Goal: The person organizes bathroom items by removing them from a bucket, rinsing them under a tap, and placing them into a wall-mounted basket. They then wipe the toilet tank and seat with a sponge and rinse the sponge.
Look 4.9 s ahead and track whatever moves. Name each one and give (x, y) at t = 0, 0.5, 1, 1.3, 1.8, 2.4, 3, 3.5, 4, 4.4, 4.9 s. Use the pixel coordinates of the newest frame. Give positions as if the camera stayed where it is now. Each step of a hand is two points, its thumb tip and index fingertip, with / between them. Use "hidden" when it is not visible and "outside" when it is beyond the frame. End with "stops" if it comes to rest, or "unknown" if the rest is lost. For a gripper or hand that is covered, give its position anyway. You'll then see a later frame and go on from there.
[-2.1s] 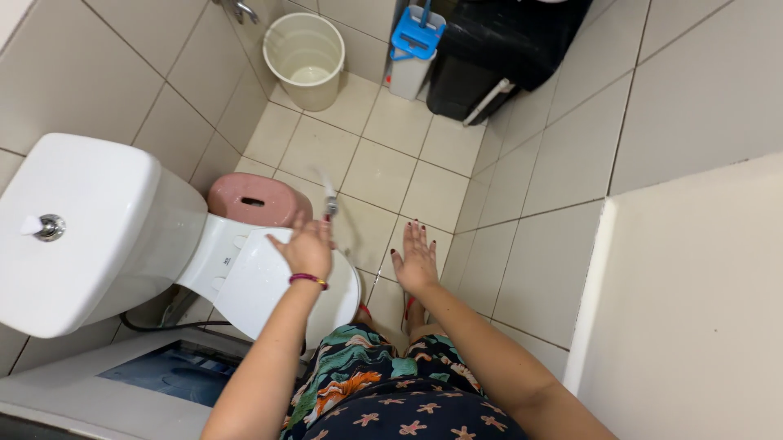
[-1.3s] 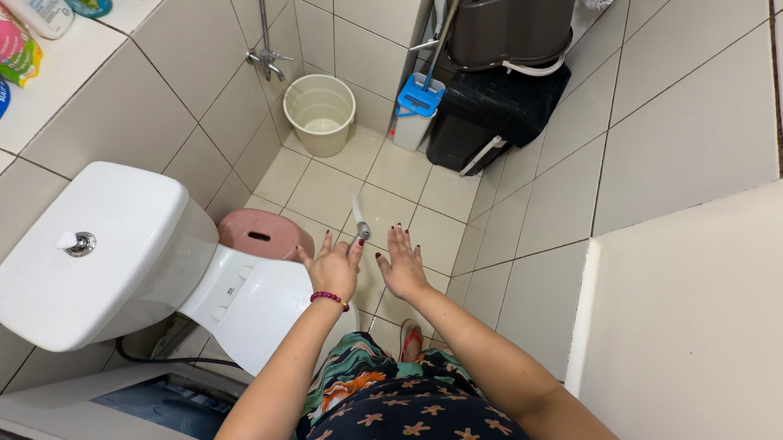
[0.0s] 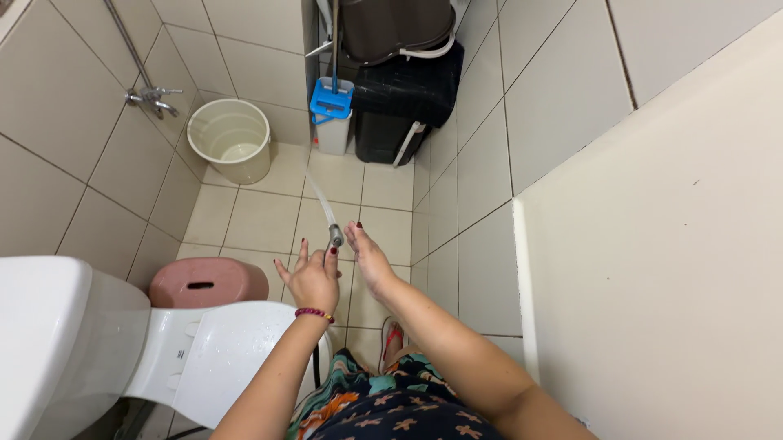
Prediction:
chrome bidet sprayer with black hose: (335, 236) (489, 253) (464, 234) (335, 248) (164, 279) (190, 339) outside outside (2, 267) (44, 246) (28, 243)
left hand: (331, 250)/(332, 260) (479, 267)/(462, 265) (460, 253)/(434, 260) (327, 265)/(321, 279) (147, 306)/(180, 303) (177, 373)/(194, 378) outside outside outside outside (28, 268)/outside
right hand: (360, 228)/(350, 224) (492, 236)/(482, 239) (509, 197)/(493, 195) (381, 232)/(369, 238) (256, 237)/(252, 246) (166, 363)/(162, 352) outside outside outside (37, 220)/(49, 220) (69, 238)/(48, 198)

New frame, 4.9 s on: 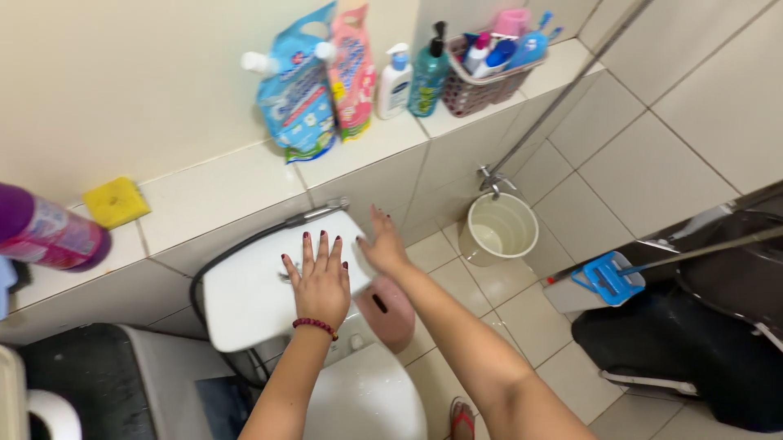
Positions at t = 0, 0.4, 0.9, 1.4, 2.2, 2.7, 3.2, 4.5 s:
pink basket of toiletries: (492, 76) (492, 76) (492, 76) (492, 76) (543, 32) (585, 27) (593, 37) (564, 60)
teal pump bottle: (429, 77) (429, 77) (429, 77) (429, 77) (429, 77) (429, 77) (429, 77) (551, 17)
left hand: (342, 267)/(337, 241) (503, 277)/(498, 248) (546, 245)/(542, 217) (519, 158)/(514, 125) (522, 82)/(516, 48) (584, 63)/(576, 34) (590, 65)/(585, 40) (530, 72)/(514, 44)
right hand: (358, 240)/(375, 205) (513, 280)/(520, 235) (568, 254)/(579, 212) (519, 161)/(532, 120) (538, 85)/(553, 41) (583, 71)/(606, 30) (594, 72)/(608, 36) (526, 68)/(546, 41)

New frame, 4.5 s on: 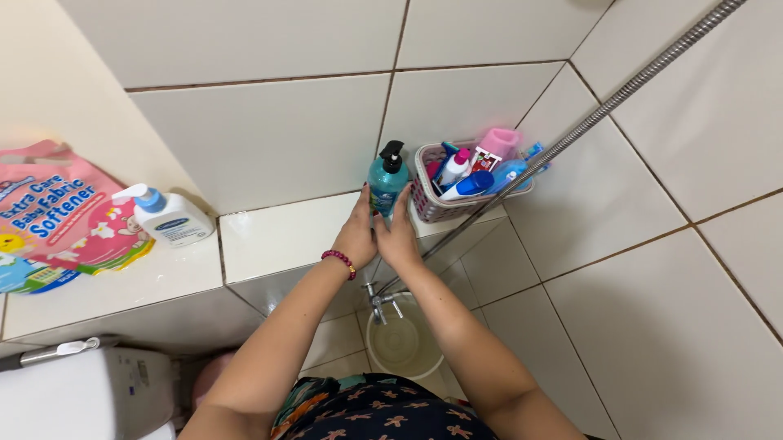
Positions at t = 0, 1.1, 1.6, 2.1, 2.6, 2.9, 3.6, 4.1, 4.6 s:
white pump bottle: (174, 220) (196, 225) (326, 201) (346, 197) (341, 195) (360, 195) stops
blue detergent pouch: (31, 276) (31, 276) (31, 276) (31, 276) (31, 276) (31, 276) outside outside outside
pink fabric softener pouch: (64, 210) (64, 210) (64, 210) (64, 210) (64, 210) (64, 210) (92, 220) outside outside
left hand: (374, 225)/(363, 183) (215, 256)/(165, 223) (323, 237)/(295, 197) (346, 233)/(320, 195) (346, 234)/(316, 202) (317, 253)/(282, 219) outside outside outside
right hand: (376, 215)/(412, 184) (208, 252)/(220, 199) (317, 231)/(351, 192) (336, 234)/(365, 194) (334, 231)/(358, 193) (319, 250)/(339, 208) (56, 290)/(106, 219) outside outside

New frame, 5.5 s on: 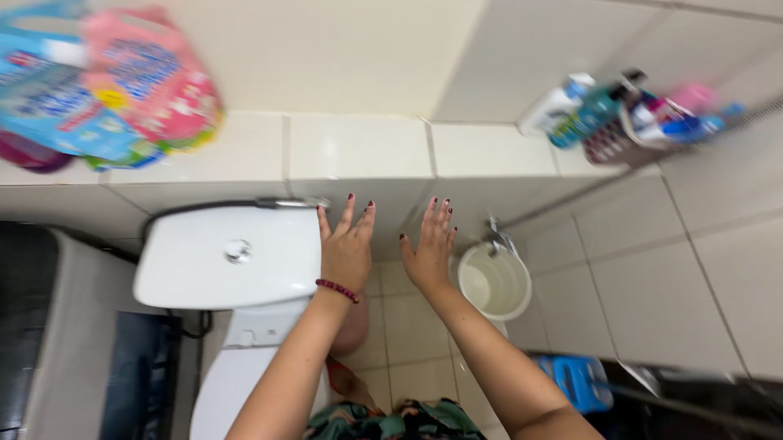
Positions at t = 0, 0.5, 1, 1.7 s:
left hand: (363, 233)/(371, 205) (494, 361)/(488, 336) outside outside
right hand: (402, 239)/(435, 200) (522, 370)/(553, 334) outside outside

